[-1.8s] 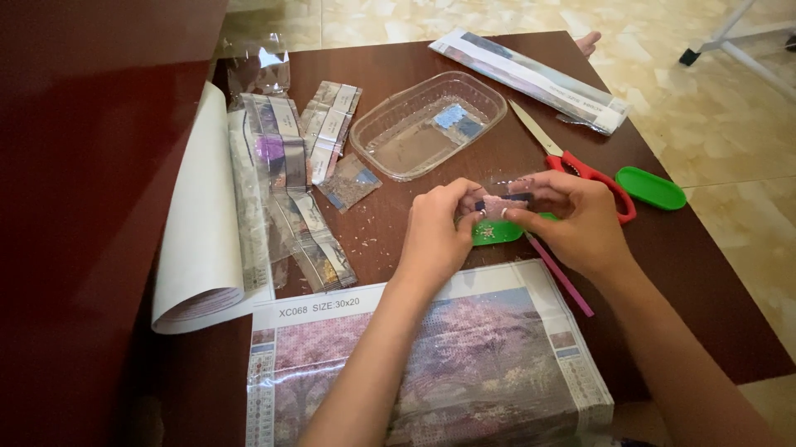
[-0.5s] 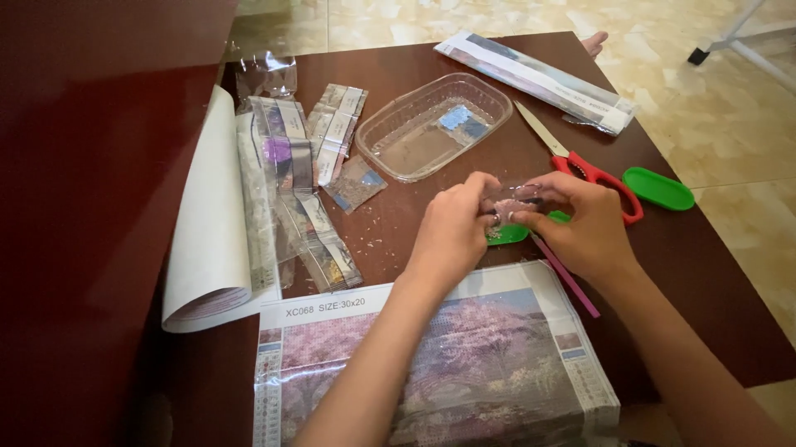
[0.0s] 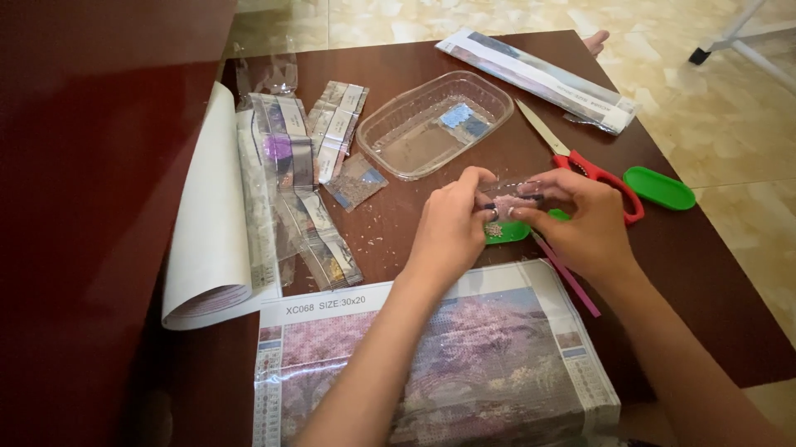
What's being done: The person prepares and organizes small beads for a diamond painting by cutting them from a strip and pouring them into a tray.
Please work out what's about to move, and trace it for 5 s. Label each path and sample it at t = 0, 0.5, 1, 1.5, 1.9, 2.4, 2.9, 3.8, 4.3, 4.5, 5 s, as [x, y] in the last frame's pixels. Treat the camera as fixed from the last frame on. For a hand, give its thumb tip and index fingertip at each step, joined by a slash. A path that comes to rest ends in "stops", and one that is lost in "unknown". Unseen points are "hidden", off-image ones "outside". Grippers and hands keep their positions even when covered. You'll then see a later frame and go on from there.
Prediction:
small packet of pink beads: [511, 204] [511, 206] [518, 195] [519, 201] [520, 202] [537, 183] [469, 186] [466, 192] [557, 160] [561, 157] [508, 103]
small packet of blue beads: [464, 122] [464, 122] [464, 122] [464, 122] [464, 122] [464, 122] [464, 122] [464, 122] [470, 128] [470, 130] [441, 142]
left hand: [488, 216]/[492, 187] [490, 216]/[493, 186] [494, 208]/[500, 178] [495, 215]/[500, 181] [490, 212]/[493, 172] [476, 184]/[484, 162] [451, 184]/[454, 139] [450, 191]/[449, 163] [455, 142]/[470, 106] [453, 146]/[475, 111] [434, 153]/[431, 139]
right hand: [512, 213]/[520, 183] [513, 216]/[520, 188] [518, 206]/[528, 179] [523, 216]/[531, 183] [521, 213]/[531, 184] [544, 195]/[553, 184] [483, 190]/[471, 186] [472, 189]/[476, 176] [578, 158]/[581, 148] [578, 158]/[583, 149] [526, 89]/[539, 70]

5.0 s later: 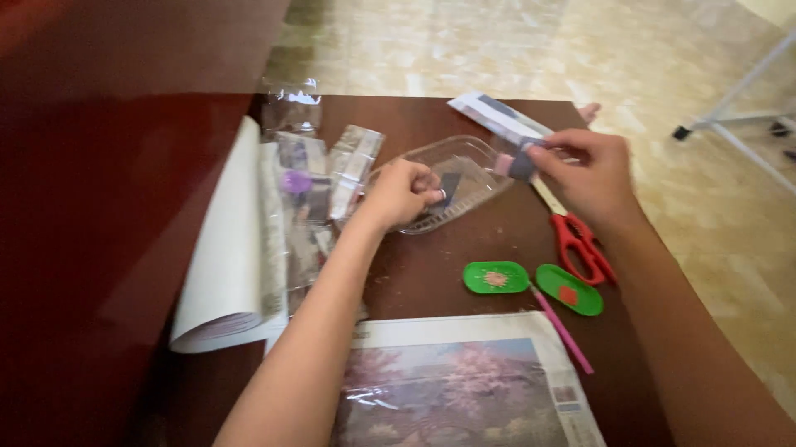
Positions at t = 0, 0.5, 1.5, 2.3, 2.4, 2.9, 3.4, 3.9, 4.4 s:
small packet of pink beads: [514, 163] [427, 211] [408, 208] stops
clear plastic container: [442, 184] [425, 191] [445, 179] stops
pink applicator pen: [561, 329] [561, 329] [561, 329] [561, 329] [561, 329] [544, 299] [569, 319] [571, 352] [566, 363]
diamond painting canvas with clear film: [429, 407] [429, 407] [429, 407] [429, 407] [429, 407] [418, 415] [417, 399] [412, 391] [413, 406]
left hand: [440, 198]/[438, 185] [424, 243]/[404, 194] [400, 226]/[379, 191] [387, 246]/[374, 229] [405, 261]/[397, 242] [485, 361]/[479, 319] [479, 342]/[467, 305] [461, 323]/[445, 283] [456, 326]/[447, 290]
right hand: [530, 152]/[542, 136] [442, 204]/[434, 193] [414, 186]/[405, 190] [550, 240]/[551, 238] [555, 270]/[558, 272] [549, 303]/[557, 299] [575, 313]/[591, 324] [558, 326]/[530, 291] [499, 357]/[543, 326]

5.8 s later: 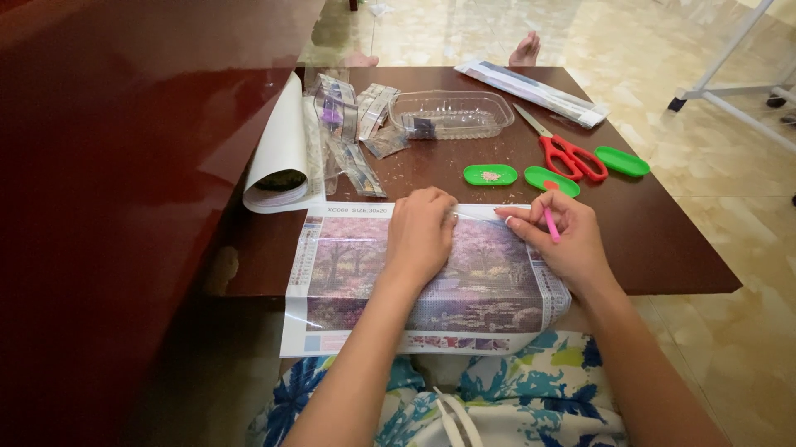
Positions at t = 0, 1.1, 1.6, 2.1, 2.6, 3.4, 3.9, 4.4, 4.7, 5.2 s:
pink applicator pen: [550, 221] [544, 222] [544, 222] [545, 223] [558, 221] [557, 187] [510, 171] [525, 201] [506, 237] [503, 245]
green tray with pink beads: [490, 175] [490, 175] [490, 175] [490, 175] [490, 175] [490, 175] [486, 177] [491, 203] [468, 237] [463, 247]
left hand: [454, 220]/[455, 208] [468, 213]/[467, 216] [421, 226]/[416, 229] [426, 234]/[418, 239] [431, 248]/[416, 243] [434, 245]/[427, 211] [432, 248]/[428, 223] [434, 249]/[428, 224] [442, 252]/[433, 219] [462, 265]/[453, 234]
right hand: [504, 221]/[529, 218] [499, 230]/[521, 222] [500, 231]/[520, 224] [500, 233]/[520, 226] [508, 210]/[524, 219] [524, 196]/[544, 184] [501, 191]/[504, 170] [504, 222]/[515, 205] [479, 258]/[492, 234] [475, 269]/[484, 236]

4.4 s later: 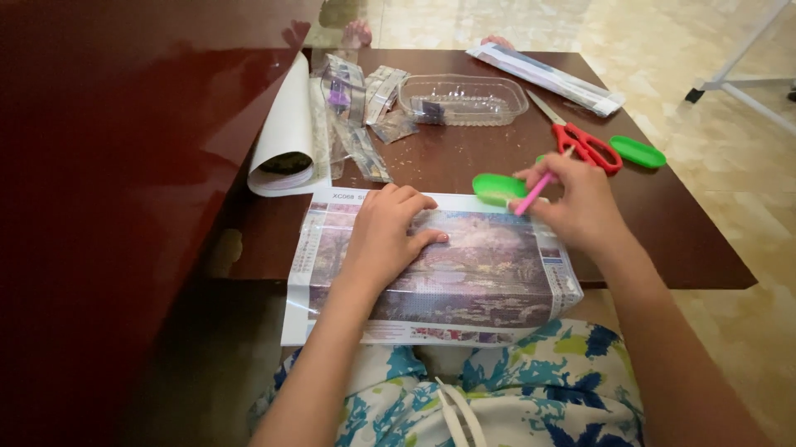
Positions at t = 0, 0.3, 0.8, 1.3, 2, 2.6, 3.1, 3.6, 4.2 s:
pink applicator pen: [537, 189] [517, 225] [513, 233] [552, 195] [553, 209] [559, 208] [529, 183] [522, 187] [519, 188]
green tray with pink beads: [501, 190] [477, 225] [473, 235] [471, 237] stops
left hand: [441, 236]/[436, 210] [449, 239]/[441, 206] [470, 253]/[462, 221] stops
right hand: [514, 210]/[526, 194] [488, 246]/[502, 223] [483, 257]/[493, 224] [515, 193]/[508, 215] [519, 212]/[520, 221] [523, 207]/[522, 219] [504, 181]/[504, 190] [489, 190]/[491, 196] [489, 192]/[490, 197]

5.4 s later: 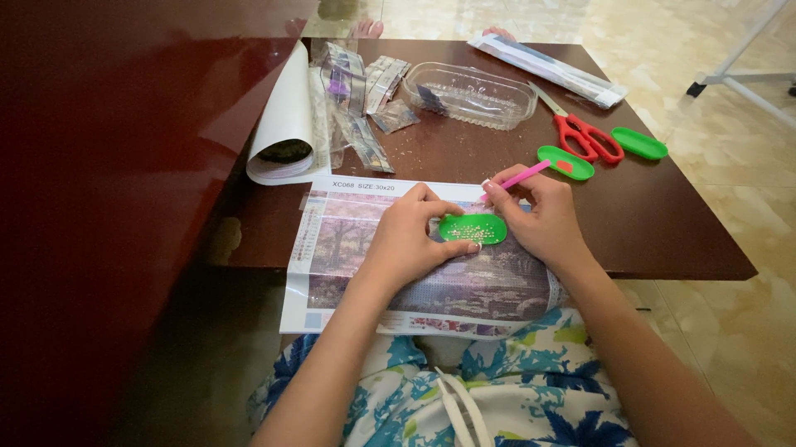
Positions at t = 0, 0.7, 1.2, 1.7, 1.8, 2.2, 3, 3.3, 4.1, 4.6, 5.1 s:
right hand: [484, 183]/[486, 191] [488, 180]/[488, 187] [484, 199]/[486, 210] [496, 183]/[495, 195] [501, 170]/[502, 182] [486, 176]/[488, 188] [480, 181]/[483, 192] [481, 182]/[483, 191] [483, 181]/[485, 189] [479, 184]/[480, 191] [488, 176]/[490, 187]

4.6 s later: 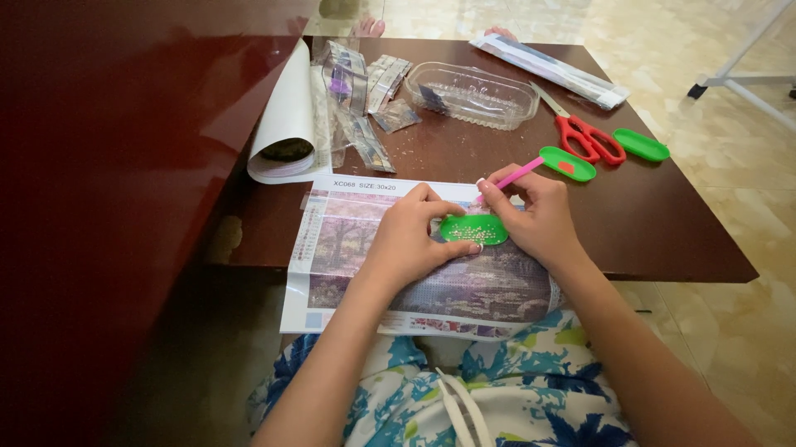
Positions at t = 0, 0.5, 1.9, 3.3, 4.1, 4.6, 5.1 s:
right hand: [481, 184]/[482, 191] [490, 176]/[492, 187] [483, 197]/[485, 208] [490, 181]/[492, 193] stops

